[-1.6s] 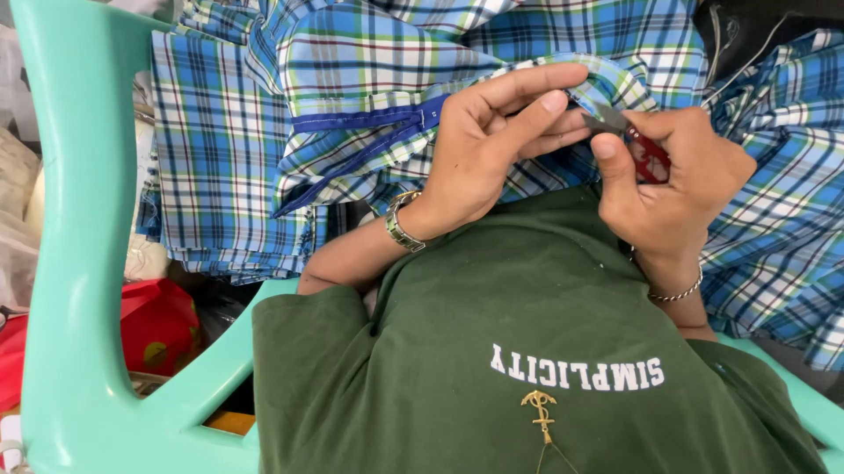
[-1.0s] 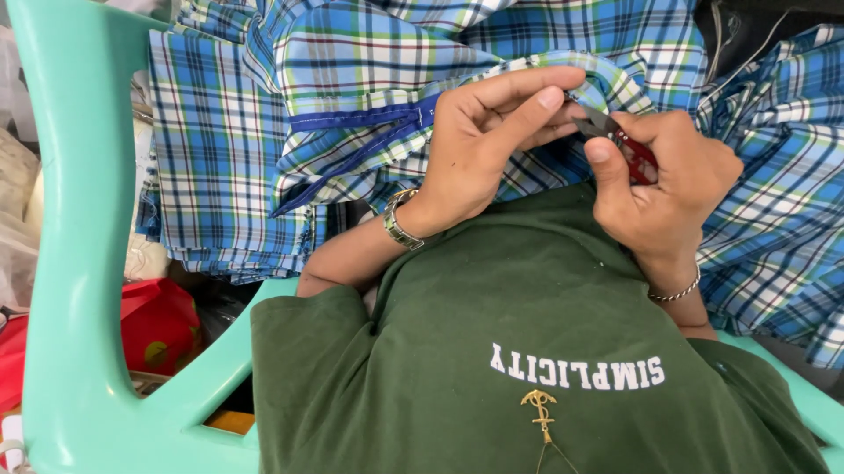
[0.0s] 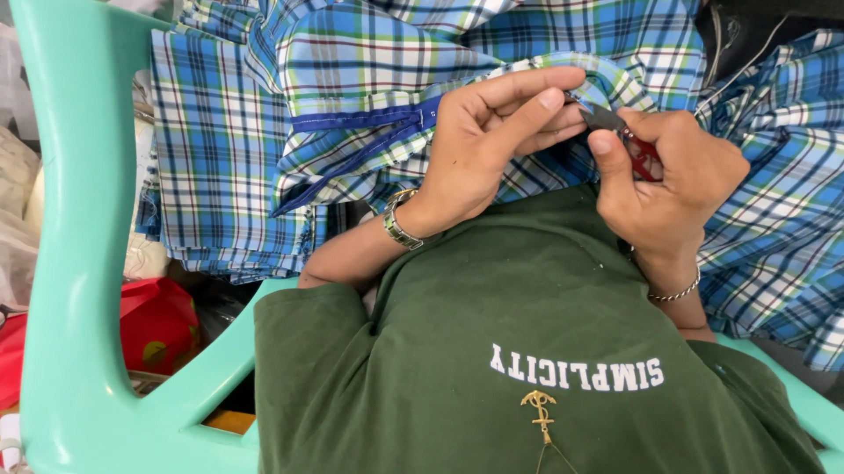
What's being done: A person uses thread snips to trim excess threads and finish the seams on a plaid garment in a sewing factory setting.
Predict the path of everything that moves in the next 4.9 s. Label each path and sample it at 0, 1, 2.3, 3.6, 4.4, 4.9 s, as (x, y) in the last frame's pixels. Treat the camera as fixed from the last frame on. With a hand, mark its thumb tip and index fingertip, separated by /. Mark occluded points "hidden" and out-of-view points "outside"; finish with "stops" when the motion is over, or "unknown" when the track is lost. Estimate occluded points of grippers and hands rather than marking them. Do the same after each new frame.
red-handled thread snips: (626, 137) (628, 135) (626, 134) (663, 138) (688, 136) (735, 144)
blue plaid garment with zipper and blue pocket: (462, 86) (462, 87) (462, 89) (489, 82) (501, 67) (509, 85)
left hand: (554, 104)/(574, 77) (555, 104)/(579, 82) (555, 104)/(581, 82) (543, 56)/(553, 30) (515, 10)/(505, 2) outside/(502, 5)
right hand: (602, 144)/(622, 122) (598, 138)/(620, 125) (599, 138)/(618, 123) (628, 109)/(633, 123) (680, 128)/(671, 136) (694, 119)/(694, 149)

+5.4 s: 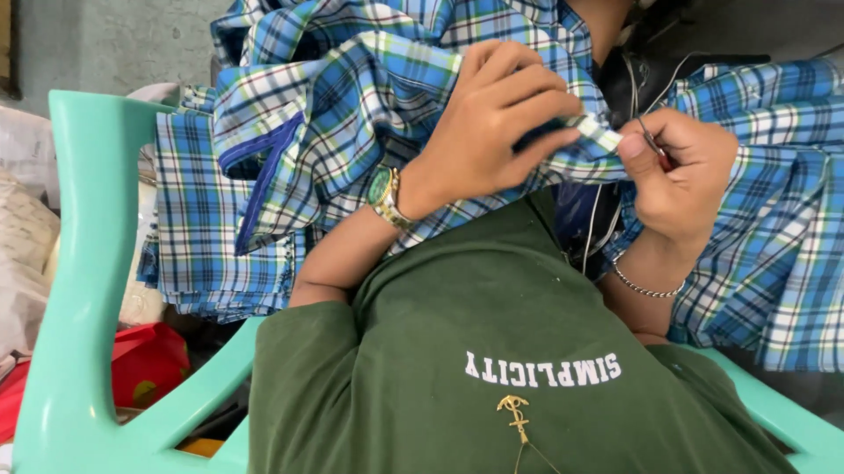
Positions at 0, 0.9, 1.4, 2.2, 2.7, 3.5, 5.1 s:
red-handled thread snips: (657, 147) (587, 127) (566, 141) (589, 117) (582, 136) (546, 132) hidden
blue plaid garment with zipper and blue pocket: (415, 112) (401, 131) (394, 120) (394, 114) (392, 120) (394, 113) (367, 132)
left hand: (585, 132)/(575, 112) (541, 131)/(538, 133) (519, 145)/(522, 147) (509, 130)/(510, 140) (508, 128)/(515, 132) (505, 126)/(480, 149) (485, 142)/(494, 152)
right hand: (627, 135)/(620, 154) (561, 144)/(585, 120) (537, 145)/(560, 132) (600, 112)/(575, 97) (542, 140)/(557, 119) (519, 129)/(531, 121) unknown

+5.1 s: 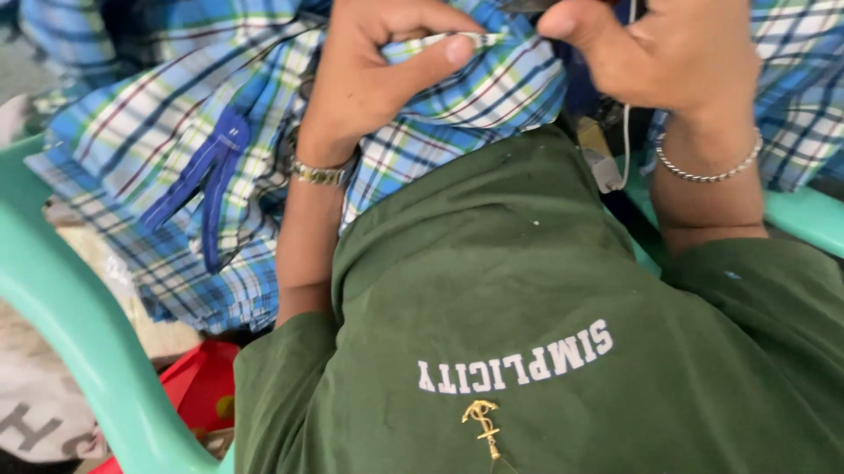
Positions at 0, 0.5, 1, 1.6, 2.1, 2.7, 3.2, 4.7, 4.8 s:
red-handled thread snips: hidden hidden (578, 29) (557, 28) (562, 21) (554, 20) (556, 13) (612, 52) (634, 98)
blue plaid garment with zipper and blue pocket: (283, 99) (310, 54) (325, 92) (305, 106) (301, 108) (298, 99) (303, 94) (384, 56) (372, 60)
left hand: (466, 45)/(483, 48) (469, 36)/(463, 47) (494, 62)/(510, 57) (470, 49)/(497, 56) (478, 75)/(506, 42) (463, 48)/(495, 24) (459, 42)/(489, 23) (259, 65)/(257, 8) unknown

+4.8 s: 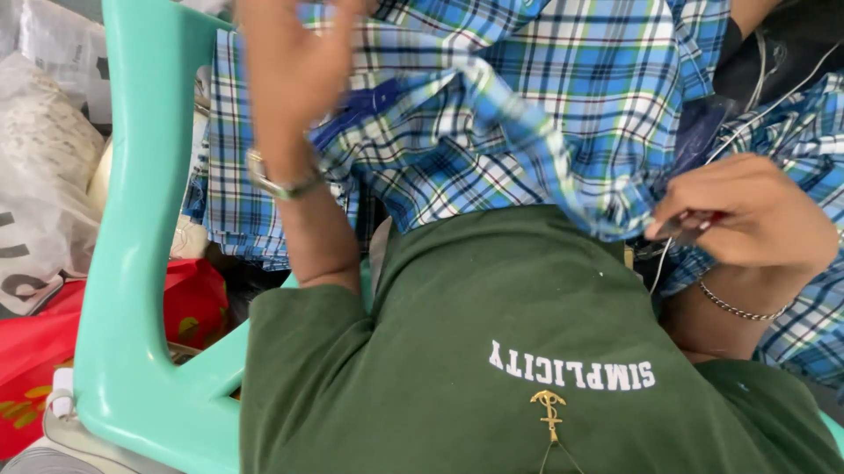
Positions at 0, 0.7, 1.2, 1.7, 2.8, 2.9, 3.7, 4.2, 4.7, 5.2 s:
red-handled thread snips: (691, 224) (720, 147) (727, 123) (820, 159) hidden hidden hidden hidden hidden outside
blue plaid garment with zipper and blue pocket: (514, 112) (512, 108) (537, 97) (559, 128) outside (553, 54) (518, 51) (488, 65) (505, 55) (526, 75)
right hand: (703, 215)/(660, 233) (673, 160)/(704, 156) (654, 124)/(705, 132) (740, 125)/(781, 153) (541, 182)/(520, 177) (543, 190)/(519, 184) outside outside outside outside

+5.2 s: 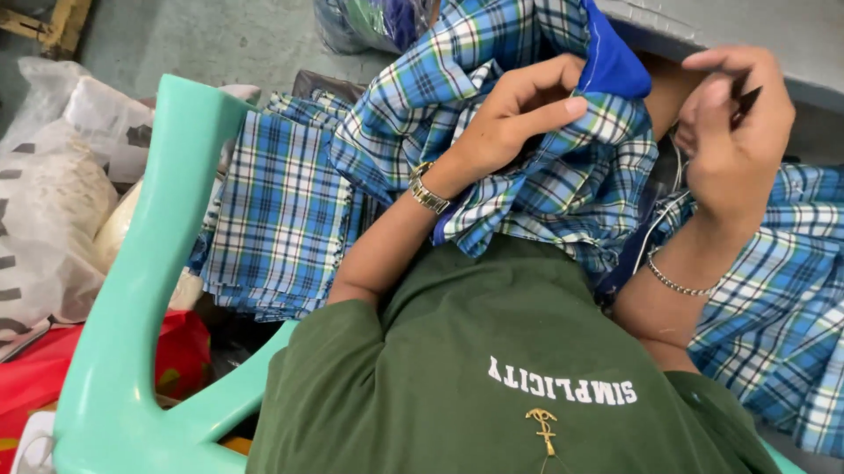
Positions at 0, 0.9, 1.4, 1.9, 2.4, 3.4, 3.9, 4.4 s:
red-handled thread snips: (741, 105) (595, 180) (538, 209) (598, 141) (592, 145) (647, 52) (683, 95) (727, 148)
blue plaid garment with zipper and blue pocket: (508, 138) (498, 118) (501, 134) (485, 122) (483, 122) (509, 150) (523, 115) (512, 162)
left hand: (581, 104)/(558, 119) (557, 135)/(569, 133) (553, 95)/(514, 102) (563, 145)/(540, 149) (563, 152)/(542, 159) (428, 14)/(433, 34) outside/(355, 6) (507, 34)/(464, 27)
right hand: (716, 80)/(693, 68) (553, 180)/(602, 127) (524, 219)/(525, 198) (572, 157)/(599, 118) (570, 155)/(588, 131) (564, 72)/(599, 37) (760, 43)/(754, 94) (671, 129)/(673, 125)

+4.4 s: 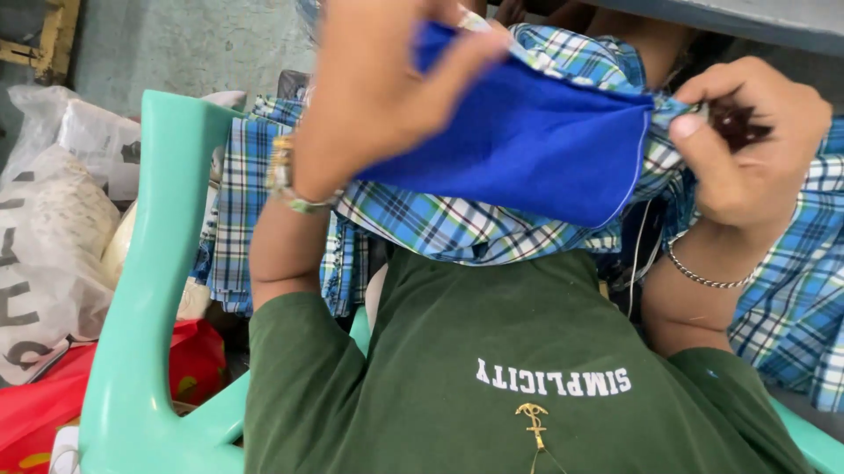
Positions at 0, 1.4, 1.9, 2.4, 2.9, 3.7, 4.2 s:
red-handled thread snips: (736, 125) (615, 123) (676, 170) (685, 115) (762, 136) (702, 160) (707, 183)
blue plaid garment with zipper and blue pocket: (514, 158) (454, 153) (525, 158) (491, 173) (484, 159) (466, 141) (460, 135)
left hand: (498, 34)/(454, 31) (495, 102)/(487, 113) (530, 139)/(538, 139) (358, 172)/(345, 157) (284, 51)/(259, 54) (607, 156)/(590, 149) (603, 137)/(618, 123)
right hand: (676, 109)/(679, 104) (540, 125)/(551, 111) (605, 163)/(634, 154) (647, 107)/(650, 109) (720, 118)/(714, 107) (659, 139)/(654, 138) (643, 153)/(665, 131)

